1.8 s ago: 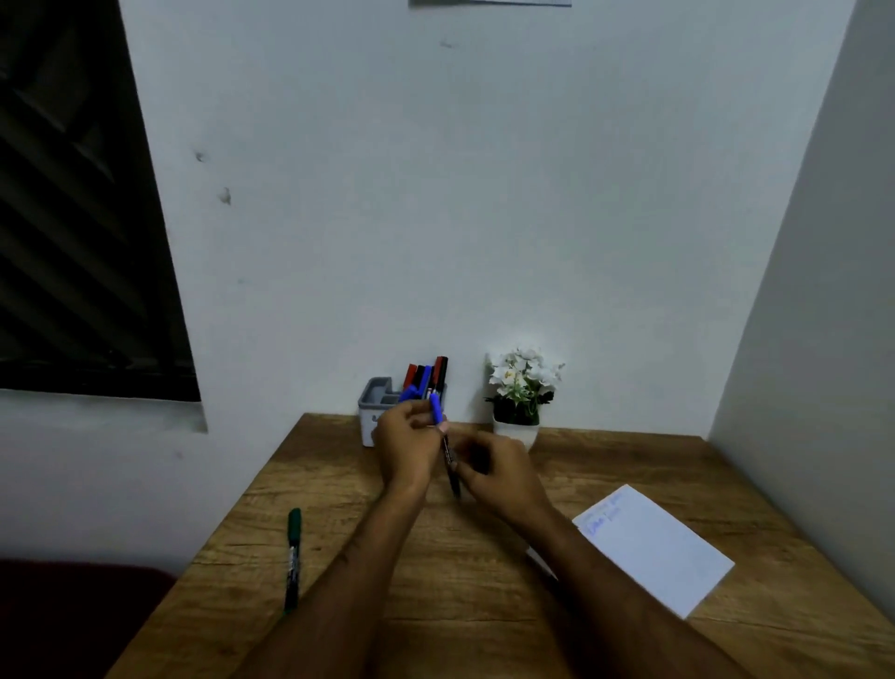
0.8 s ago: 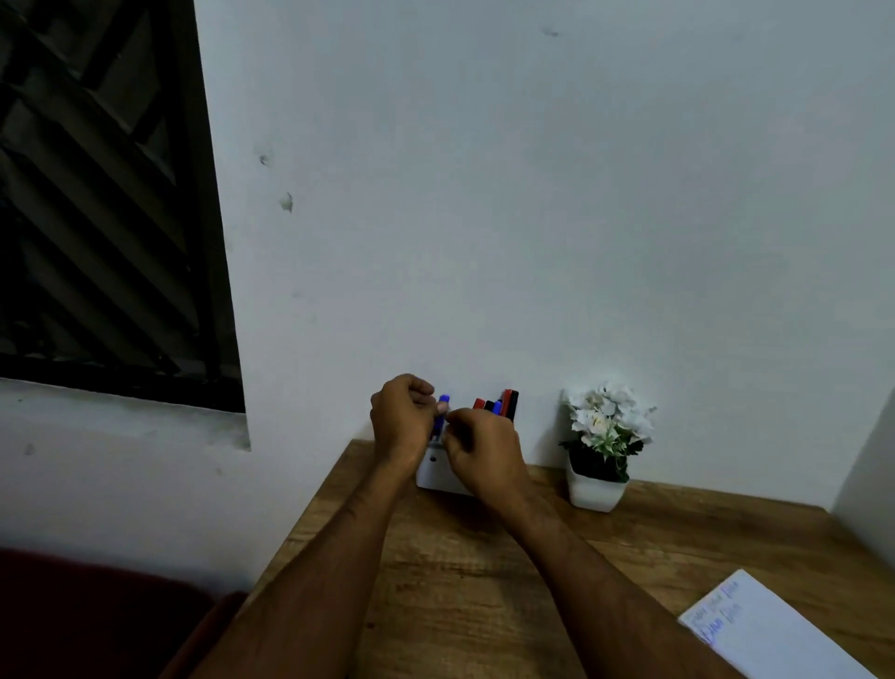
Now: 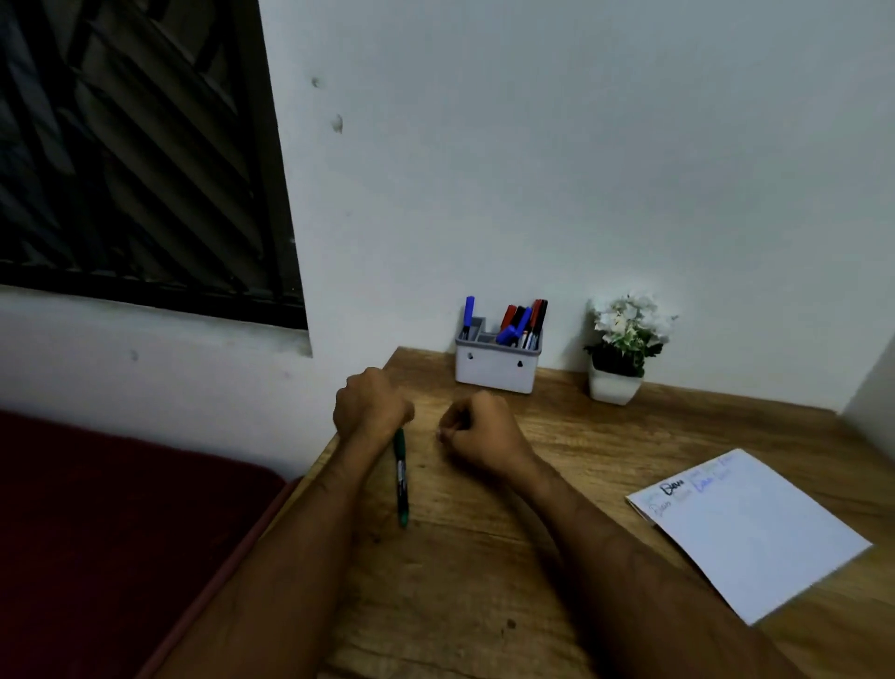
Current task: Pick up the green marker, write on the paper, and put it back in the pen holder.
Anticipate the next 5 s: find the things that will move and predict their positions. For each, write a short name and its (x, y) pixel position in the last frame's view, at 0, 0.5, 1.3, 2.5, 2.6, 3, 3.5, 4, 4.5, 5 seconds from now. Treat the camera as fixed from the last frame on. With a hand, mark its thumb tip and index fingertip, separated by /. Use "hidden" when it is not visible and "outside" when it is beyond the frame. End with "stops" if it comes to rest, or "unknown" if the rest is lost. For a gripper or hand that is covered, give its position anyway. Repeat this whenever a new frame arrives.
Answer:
green marker: (401, 479) (426, 484) (483, 438) (717, 451) (733, 443) (876, 413) (805, 448) (796, 448) stops
green marker cap: (399, 445) (415, 450) (459, 409) hidden hidden (581, 443) stops
left hand: (413, 411)/(387, 397) (415, 429)/(403, 427) (447, 419)/(460, 397) (578, 401)/(596, 397) (611, 406)/(628, 399) (688, 467)/(699, 464) (692, 472)/(709, 454) stops
right hand: (442, 432)/(442, 432) (406, 463)/(431, 470) (467, 415)/(470, 433) (728, 435)/(744, 402) (762, 428)/(748, 406) (821, 424)/(805, 426) (765, 457)/(767, 468) (760, 457)/(758, 462) (760, 458)/(756, 467) (754, 463)/(752, 469)

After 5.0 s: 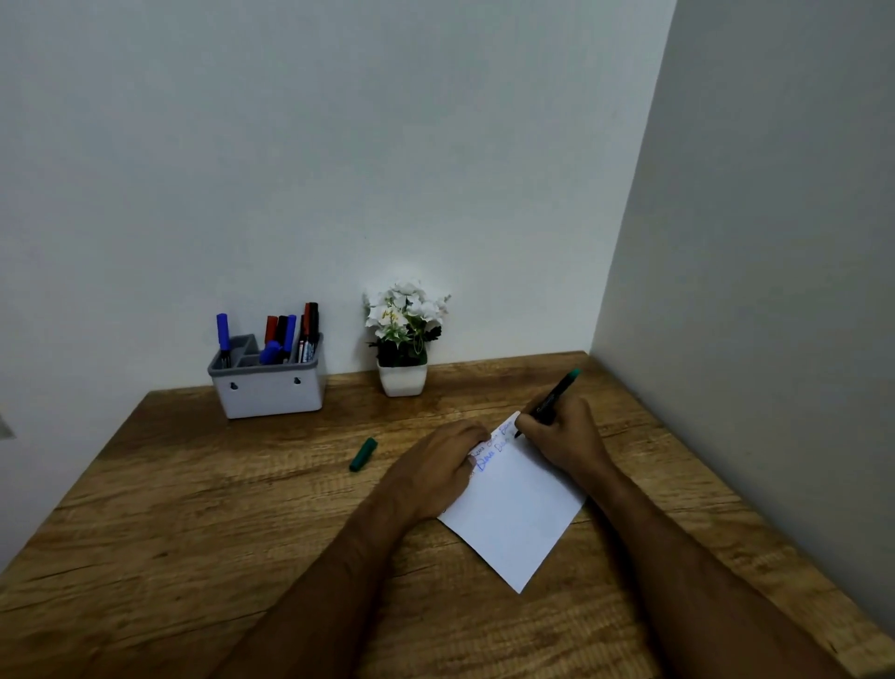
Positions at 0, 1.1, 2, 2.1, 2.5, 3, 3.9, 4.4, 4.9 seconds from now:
green marker: (550, 400) (556, 397) (568, 393) (579, 388) (560, 379) (498, 398) (434, 435) (431, 429) (387, 394)
green marker cap: (362, 454) (362, 454) (362, 454) (362, 454) (362, 454) (365, 432) (371, 391) (404, 407) (358, 368)
left hand: (472, 447)/(488, 422) (470, 449)/(489, 424) (471, 448)/(488, 422) (473, 447)/(487, 421) (437, 428)/(451, 403) (368, 445)/(380, 453) (359, 378)/(352, 370) (396, 391)/(392, 379) (383, 380)/(376, 367)
right hand: (523, 421)/(522, 427) (530, 411)/(527, 418) (541, 407)/(544, 423) (548, 399)/(546, 412) (528, 376)/(527, 373) (493, 387)/(486, 391) (445, 446)/(437, 427) (436, 436)/(425, 420) (403, 410)/(393, 396)

